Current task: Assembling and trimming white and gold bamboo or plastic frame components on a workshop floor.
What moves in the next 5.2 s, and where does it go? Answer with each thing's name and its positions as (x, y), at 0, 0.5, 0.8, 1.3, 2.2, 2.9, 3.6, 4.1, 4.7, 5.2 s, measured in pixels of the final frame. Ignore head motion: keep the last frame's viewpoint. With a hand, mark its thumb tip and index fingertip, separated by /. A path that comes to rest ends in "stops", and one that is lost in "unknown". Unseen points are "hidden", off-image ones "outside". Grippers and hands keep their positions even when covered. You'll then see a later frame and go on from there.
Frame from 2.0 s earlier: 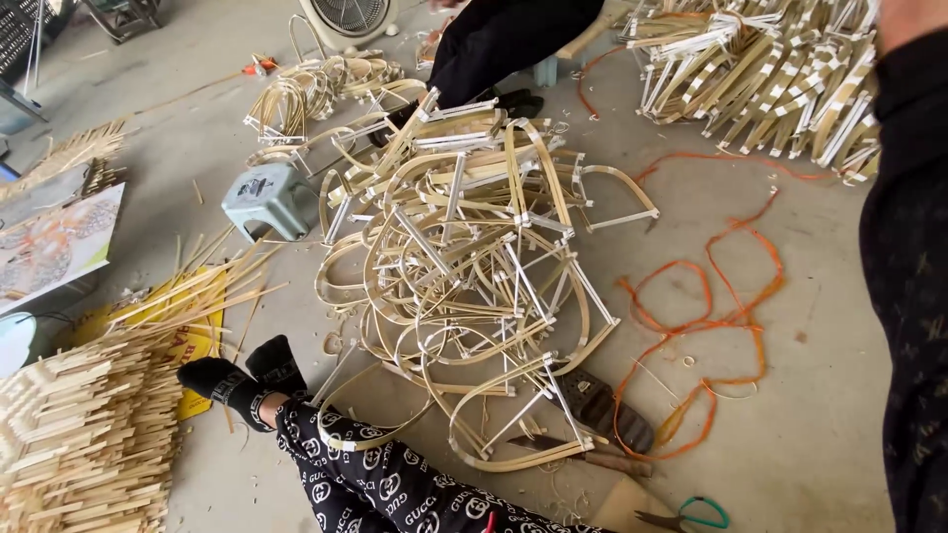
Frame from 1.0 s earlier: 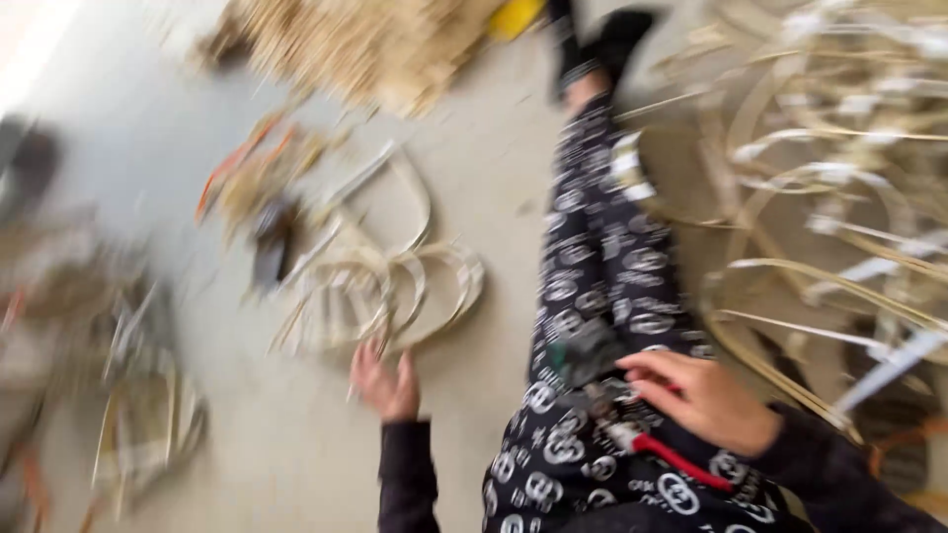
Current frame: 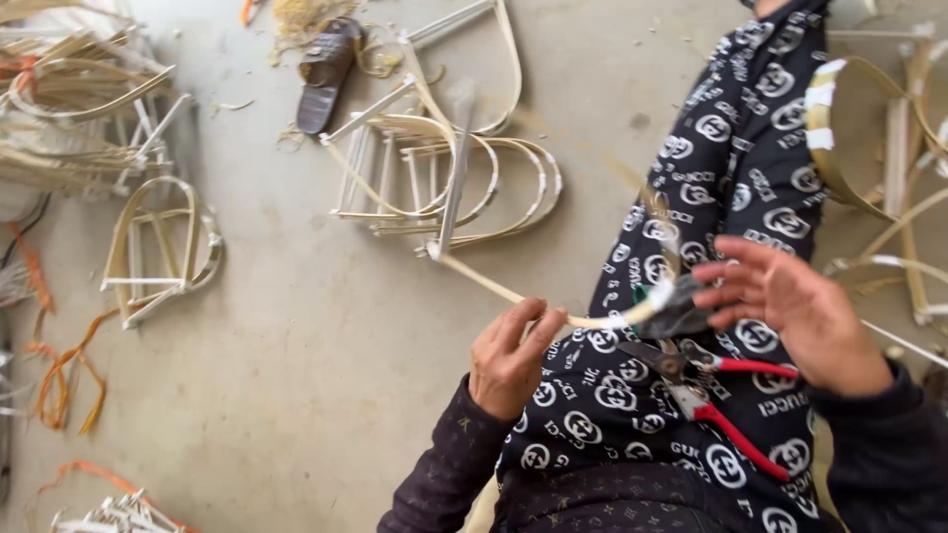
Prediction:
bamboo D-shaped frame with white crossbar: (555, 222) (843, 268) (831, 256) (715, 249) (726, 267) (652, 232) (687, 335) (651, 174) (852, 269) (869, 276)
gray cloth glove with green cuff: (674, 306) (674, 306) (674, 306) (674, 306) (674, 306) (668, 275) (727, 245) (704, 323) (672, 304) (678, 299)
left hand: (534, 326)/(552, 306) (644, 369)/(634, 308) (652, 369)/(673, 358) (607, 268)/(624, 255) (649, 348)/(672, 333) (641, 337)/(652, 322) (670, 335)/(703, 322) (548, 294)/(554, 256) (677, 371)/(682, 344) (687, 361)/(701, 339)
right hand: (772, 273)/(720, 250) (767, 266)/(751, 240) (776, 273)/(756, 245) (843, 255)/(804, 277) (697, 295)/(668, 253) (671, 289)/(680, 251) (729, 246)/(729, 226) (721, 305)/(698, 282) (673, 293)/(665, 277) (667, 299)/(657, 301)

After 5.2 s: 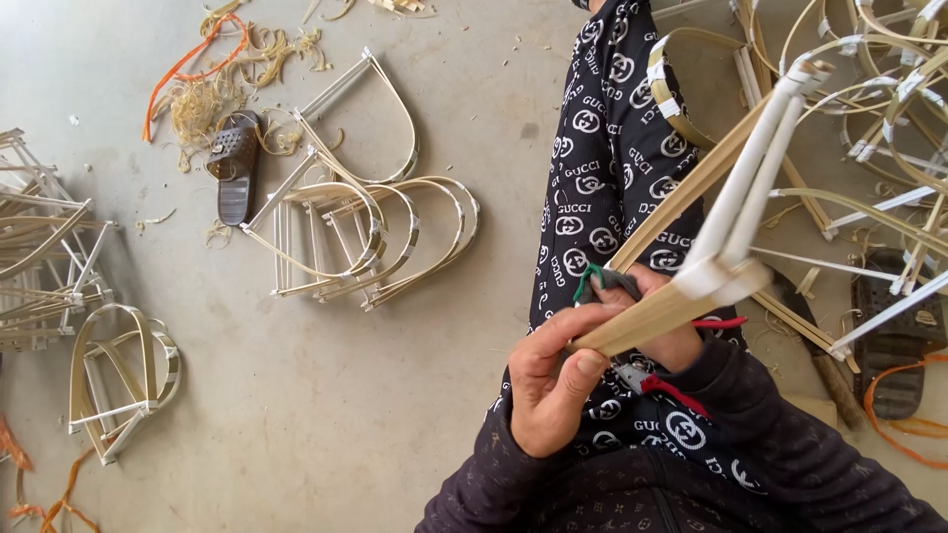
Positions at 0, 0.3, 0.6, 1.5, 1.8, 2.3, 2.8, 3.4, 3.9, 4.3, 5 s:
bamboo D-shaped frame with white crossbar: (696, 237) (673, 232) (659, 250) (530, 264) (481, 280) (542, 437) (578, 448) (582, 450) (591, 449) (586, 456) (520, 420)
gray cloth glove with green cuff: (607, 287) (603, 283) (736, 178) (604, 233) stops
red-handled pruning shears: (652, 367) (652, 367) (652, 367) (652, 367) (620, 343) (692, 320) (738, 338) (730, 338) (671, 357) (672, 364) (672, 306)
left hand: (594, 350)/(610, 324) (564, 351)/(594, 367) (570, 370)/(593, 401) (569, 341)/(574, 318) (407, 305)/(392, 290) (559, 342)/(583, 321) (588, 355)/(606, 342) (594, 354)/(615, 341) (601, 359)/(620, 338) (607, 369)/(629, 352) (505, 324)/(518, 297)
right hand: (599, 289)/(594, 293) (610, 280)/(614, 266) (702, 172)/(712, 163) (617, 291)/(608, 243) (636, 392)/(619, 297) (690, 361)/(668, 317) (689, 373)/(673, 341) (692, 373)/(679, 330) (689, 417)/(666, 317) (680, 415)/(662, 316) (653, 328)/(668, 313)

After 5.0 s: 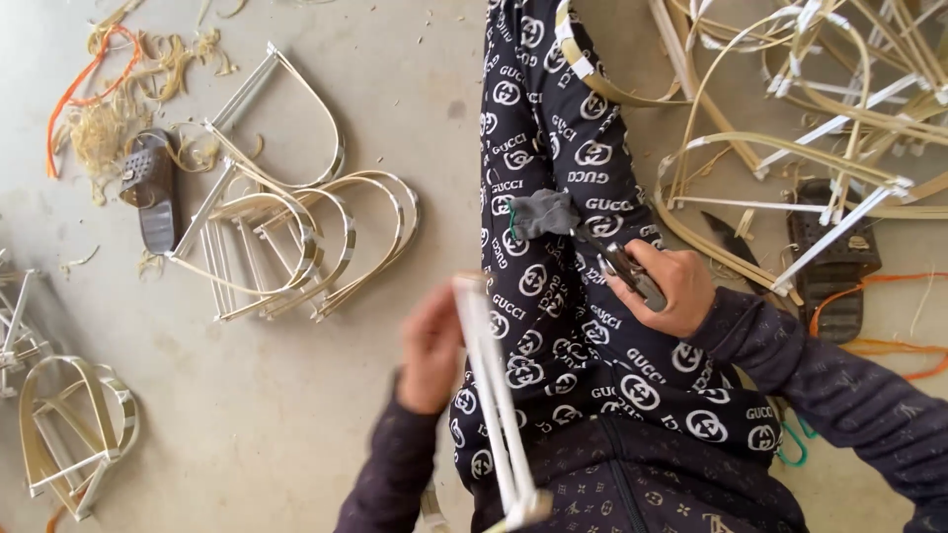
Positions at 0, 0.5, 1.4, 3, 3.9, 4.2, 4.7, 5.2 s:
bamboo D-shaped frame with white crossbar: (486, 407) (587, 400) (585, 393) hidden hidden hidden hidden hidden
bamboo D-shaped frame with white crossbar: (246, 237) (246, 237) (246, 237) (264, 239) (556, 217) (637, 274) (580, 273) (595, 294)
red-handled pruning shears: (622, 269) (638, 272) (621, 302) (602, 348) stops
left hand: (459, 312)/(469, 282) (558, 419)/(593, 382) (553, 311)/(567, 286) (311, 294)/(294, 276) (462, 349)/(429, 310) (573, 438)/(582, 418) (505, 398)/(541, 352) (526, 373)/(573, 364)
right hand: (615, 289)/(627, 272) (608, 303)/(590, 277) (641, 298)/(631, 247) (667, 173)/(659, 161) (617, 246)/(598, 212) (604, 249)/(584, 226) (602, 262)/(588, 243) (604, 259)/(585, 250)

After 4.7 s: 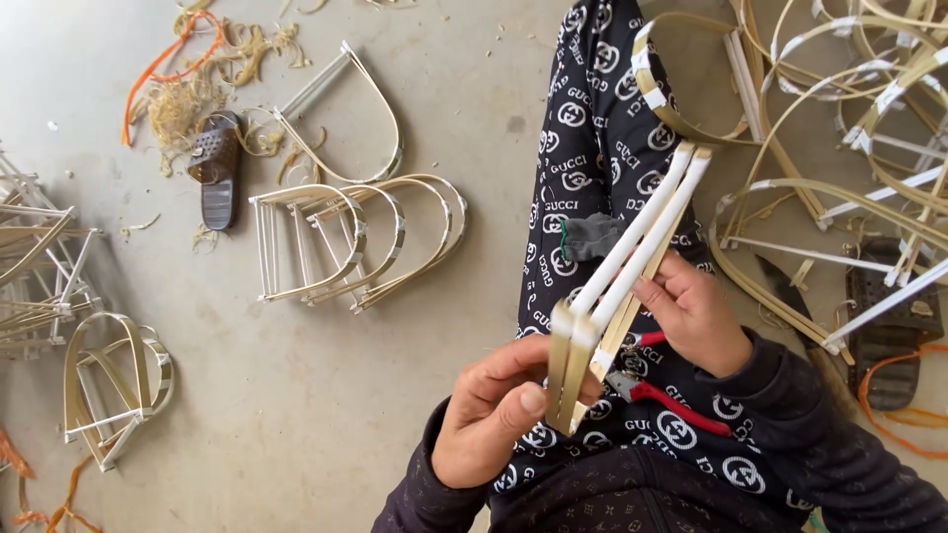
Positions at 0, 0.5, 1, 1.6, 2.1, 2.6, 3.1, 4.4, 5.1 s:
bamboo D-shaped frame with white crossbar: (622, 289) (632, 321) (546, 437) (576, 457) (591, 458) (593, 471) (584, 471) hidden hidden
bamboo D-shaped frame with white crossbar: (308, 243) (308, 243) (308, 243) (308, 243) (308, 243) (308, 243) (308, 243) (309, 226) (663, 180)
red-handled pruning shears: (634, 373) (634, 373) (633, 378) (854, 324) (664, 377) (666, 392) (658, 368) (624, 361) (624, 361)
left hand: (544, 394)/(581, 357) (567, 373)/(612, 372) (575, 316)/(593, 284) (587, 359)/(604, 337) (595, 371)/(616, 347) (607, 391)/(629, 369) (589, 378)/(610, 355) (365, 246)/(366, 240) (543, 383)/(564, 354)
right hand: (637, 285)/(624, 266) (640, 282)/(622, 271) (622, 408)/(612, 318) (771, 325)/(794, 286) (702, 421)/(659, 324) (685, 410)/(652, 328) (659, 378)/(653, 335) unknown

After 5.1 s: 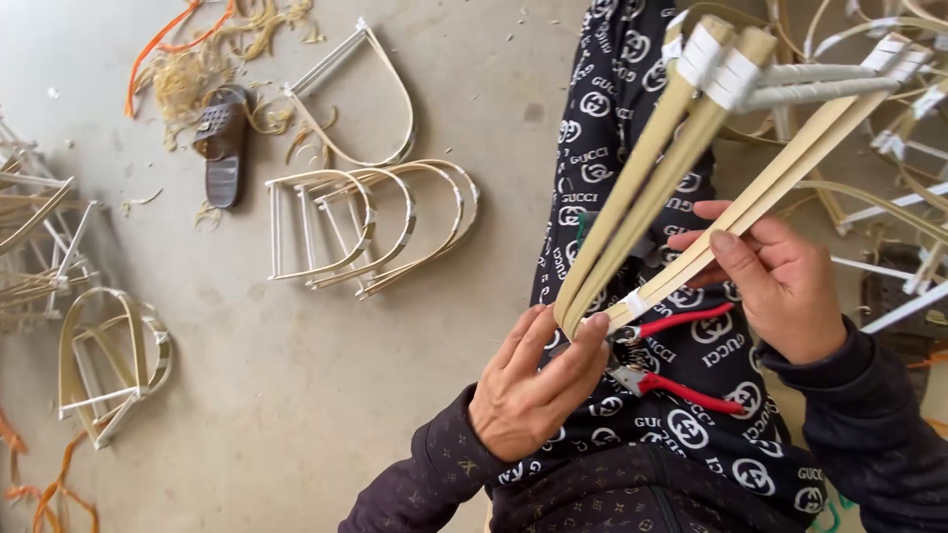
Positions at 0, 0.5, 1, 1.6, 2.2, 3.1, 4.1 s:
bamboo D-shaped frame with white crossbar: (726, 170) (783, 235) (644, 287) (662, 333) (565, 372) (572, 408) (601, 355)
left hand: (576, 373)/(602, 344) (596, 348)/(568, 287) (567, 276)/(569, 239) (584, 281)/(590, 237) (572, 269)/(590, 266) (546, 270)/(561, 242) (496, 259)/(496, 215)
right hand: (718, 236)/(695, 211) (753, 257)/(736, 240) (706, 446)/(729, 396) (690, 503)/(715, 474) outside/(612, 524) outside/(601, 490) (714, 384)/(688, 344)

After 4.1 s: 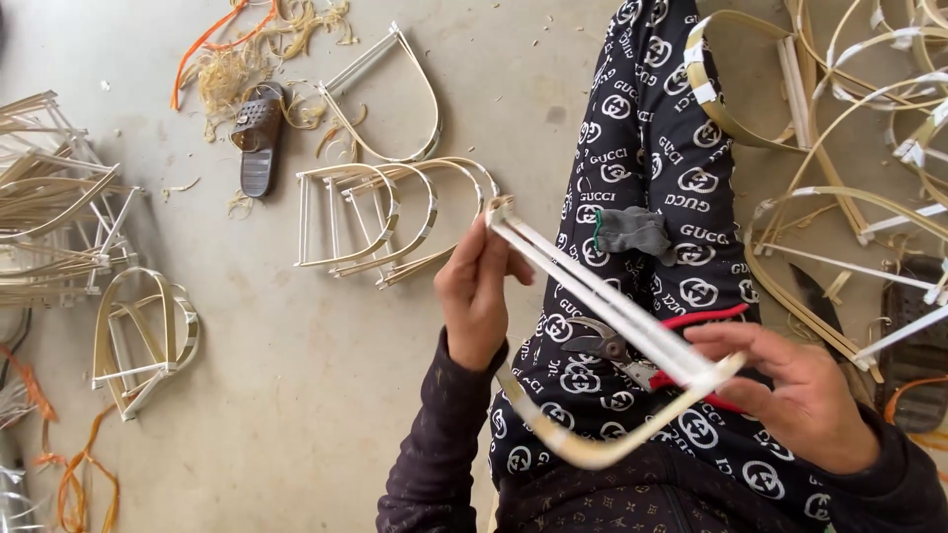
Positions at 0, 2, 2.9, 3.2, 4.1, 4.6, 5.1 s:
bamboo D-shaped frame with white crossbar: (348, 216) (336, 208) (537, 257) (659, 248) (550, 283) (531, 249) (654, 282)
gray cloth glove with green cuff: (633, 232) (633, 232) (633, 232) (633, 232) (634, 248) (631, 272) (639, 199)
left hand: (503, 248)/(504, 206) (357, 239)/(364, 238) (529, 284)/(514, 236) (537, 317)/(515, 259) (588, 361)/(601, 333) (564, 331)/(568, 311) (613, 372)/(631, 344)
right hand: (714, 377)/(690, 339) (824, 261)/(816, 250) (675, 357)/(660, 302) (719, 335)/(723, 275) (639, 269)/(633, 220) (628, 271)/(622, 243) (656, 222)/(658, 202)

